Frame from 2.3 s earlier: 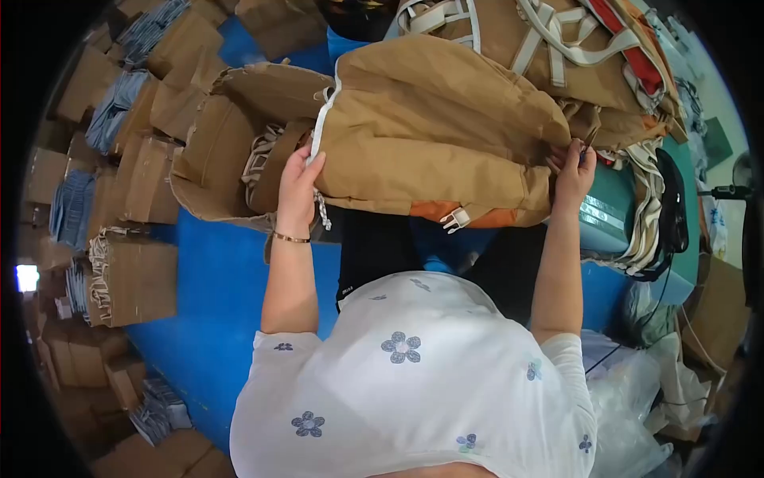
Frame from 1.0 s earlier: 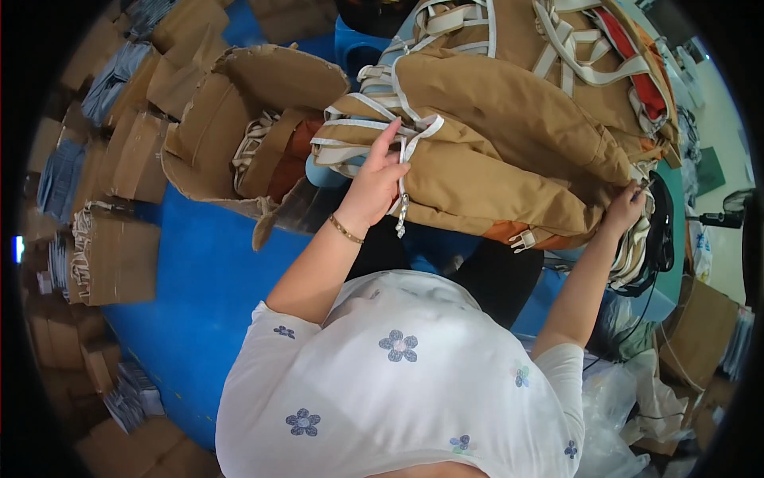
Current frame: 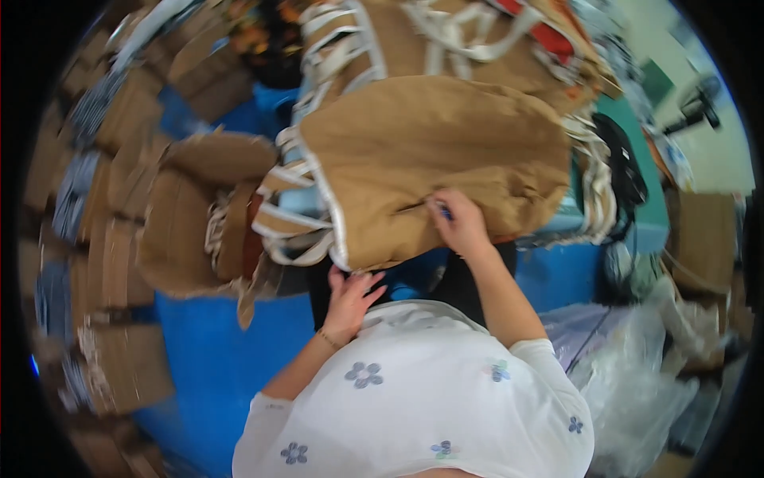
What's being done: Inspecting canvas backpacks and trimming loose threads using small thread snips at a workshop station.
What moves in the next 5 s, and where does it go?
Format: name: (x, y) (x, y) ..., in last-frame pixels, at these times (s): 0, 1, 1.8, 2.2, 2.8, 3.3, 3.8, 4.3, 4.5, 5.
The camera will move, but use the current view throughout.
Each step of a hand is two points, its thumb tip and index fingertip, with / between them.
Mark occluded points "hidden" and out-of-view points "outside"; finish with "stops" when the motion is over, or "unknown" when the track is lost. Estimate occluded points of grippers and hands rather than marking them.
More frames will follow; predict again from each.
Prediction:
tan and orange canvas backpack: (432, 167) (274, 239) (319, 279) (305, 288) (336, 259) (326, 234) (326, 243) (329, 254) (347, 251) (330, 242)
small blue thread snips: (445, 212) (466, 179) (545, 169) (548, 182) stops
left hand: (365, 279)/(349, 260) (176, 270)/(152, 220) (429, 317)/(432, 316) (442, 314)/(445, 305) (409, 320)/(427, 314) (215, 288)/(194, 292) (239, 238)/(229, 229) (270, 257)/(252, 241) (305, 275)/(304, 258) (256, 221)/(264, 207)
right hand: (430, 207)/(433, 201) (449, 185)/(460, 171) (550, 175)/(558, 163) (357, 269)/(336, 235) (403, 159)/(401, 141) (488, 100)/(479, 82) (442, 82)/(426, 60) (370, 139)/(359, 84) (375, 149)/(369, 123) (458, 194)/(464, 167)

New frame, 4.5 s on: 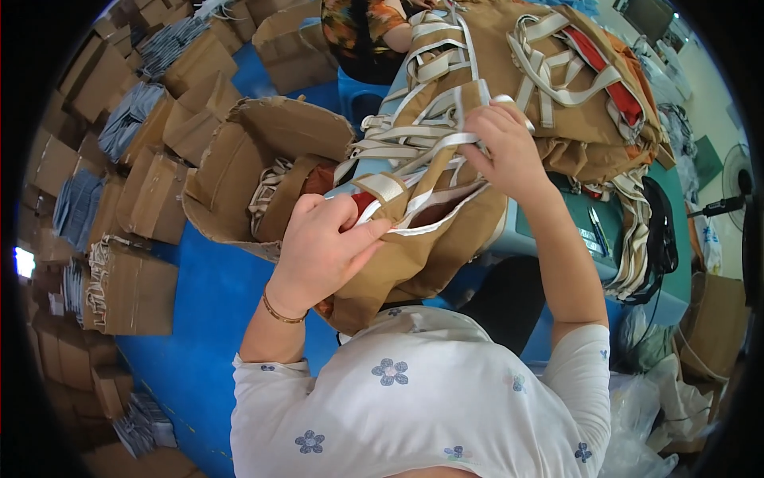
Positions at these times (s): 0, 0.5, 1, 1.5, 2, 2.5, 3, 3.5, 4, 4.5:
tan and orange canvas backpack: (418, 233) (401, 223) (401, 205) (390, 207) (396, 211) (397, 217) (393, 203) (394, 207) (397, 213) (401, 215)
left hand: (373, 243)/(380, 226) (333, 184)/(345, 174) (356, 142)/(372, 125) (278, 178)/(267, 174) (321, 244)/(319, 237) (327, 281)/(329, 282) (398, 301)/(389, 273) (410, 282)/(404, 253) (396, 285)/(383, 281) (372, 254)/(383, 263)
right hand: (463, 153)/(465, 129) (526, 212)/(535, 191) (679, 274)/(663, 108) (511, 250)/(489, 218) (430, 319)/(419, 326) (489, 215)/(465, 211) (427, 214)/(405, 224) (455, 155)/(432, 160) (493, 116)/(473, 114) (451, 145)/(470, 148)

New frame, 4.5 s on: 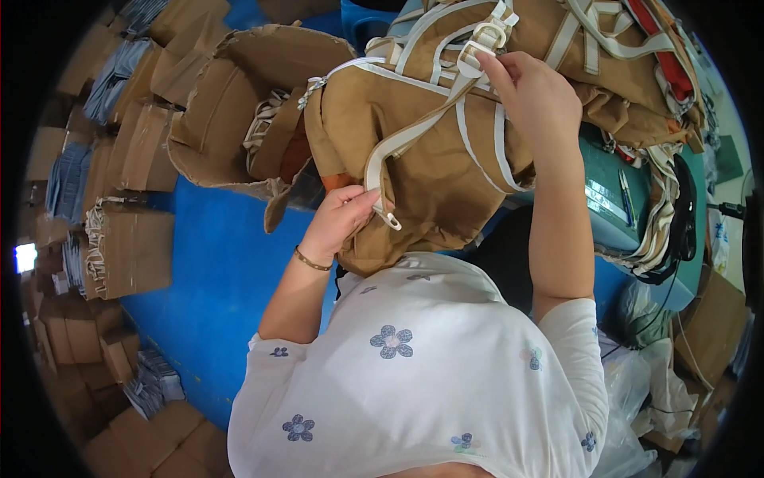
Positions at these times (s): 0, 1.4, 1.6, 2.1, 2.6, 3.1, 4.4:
left hand: (376, 194)/(388, 204) (395, 221)/(392, 176) (403, 220)/(393, 178) (404, 229)/(398, 183) (393, 237)/(401, 197) (389, 260)/(370, 227) (392, 235)/(393, 217)
right hand: (479, 72)/(501, 80) (414, 206)/(427, 186) (411, 216)/(426, 195) (406, 231)/(415, 202) (399, 235)/(411, 195) (393, 227)/(390, 184) (438, 203)/(442, 174)

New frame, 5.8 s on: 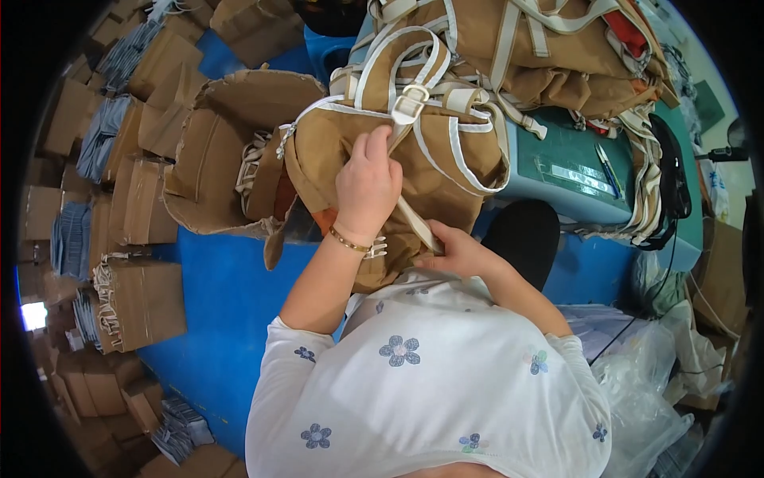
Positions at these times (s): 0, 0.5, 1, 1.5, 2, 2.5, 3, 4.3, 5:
small blue thread snips: (609, 171) (609, 171) (609, 171) (609, 171) (609, 171) (609, 171) (609, 171) (603, 159) (430, 236)
left hand: (391, 161)/(389, 130) (369, 253)/(377, 225) (384, 264)/(386, 233) (395, 261)/(392, 236) (399, 260)/(392, 240) (400, 260)/(386, 221) (389, 252)/(386, 231) (375, 207)/(378, 205) (371, 199)/(384, 191)
right hand: (420, 258)/(412, 224) (421, 240)/(416, 244) (422, 240)/(426, 231) (420, 241)/(418, 227) (418, 247)/(418, 235) (409, 249)/(406, 234) (455, 199)/(442, 197) (609, 164)/(612, 158) (420, 253)/(408, 212)

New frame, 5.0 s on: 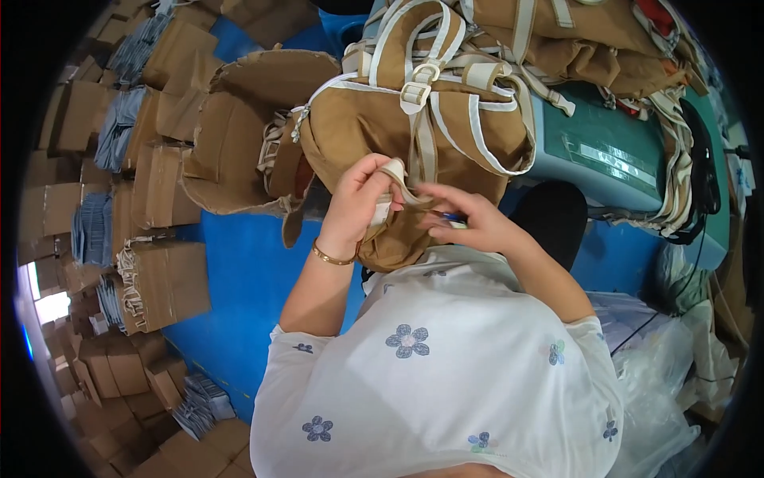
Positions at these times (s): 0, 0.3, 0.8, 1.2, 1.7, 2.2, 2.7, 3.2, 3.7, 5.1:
small blue thread snips: (449, 216) (468, 176) (427, 203) (424, 204) (420, 202) (416, 202) (425, 201) (420, 208) (427, 205) (466, 223)
left hand: (388, 178)/(401, 169) (386, 175)/(397, 179) (377, 167)/(390, 167) (386, 171)/(393, 169) (388, 173)/(395, 168) (391, 177)/(398, 171) (391, 176)/(398, 172) (390, 176)/(398, 171) (391, 178)/(399, 172) (416, 142)/(408, 134)
right hand: (439, 234)/(426, 190) (448, 184)/(449, 172) (426, 217)/(433, 192) (417, 219)/(428, 196) (418, 217)/(429, 194) (418, 217)/(426, 198) (422, 214)/(433, 196) (418, 221)/(429, 201) (426, 218)/(436, 199) (444, 240)/(442, 221)

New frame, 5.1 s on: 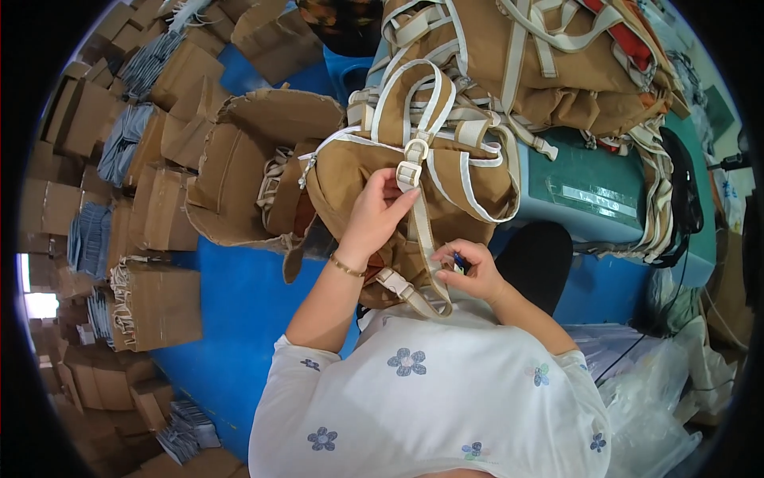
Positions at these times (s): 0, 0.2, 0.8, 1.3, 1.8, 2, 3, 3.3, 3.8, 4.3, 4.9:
small blue thread snips: (457, 261) (475, 245) (457, 241) (445, 231) (451, 224) (451, 239) (438, 230) (439, 231) (434, 236) stops
left hand: (413, 187)/(405, 178) (422, 183)/(415, 182) (414, 165)/(413, 167) (420, 269)/(426, 256) (410, 251)/(419, 251) (407, 250)/(415, 250) (400, 226)/(407, 226) (398, 224)/(407, 219) (411, 239)/(410, 235) stops
right hand: (437, 277)/(436, 259) (455, 253)/(460, 238) (435, 253)/(449, 241) (423, 241)/(434, 233) (433, 238)/(435, 223) (431, 253)/(436, 236) (437, 246)/(436, 210) (440, 244)/(438, 205) (441, 249)/(435, 215) (446, 251)/(441, 218) (445, 254)/(440, 223)

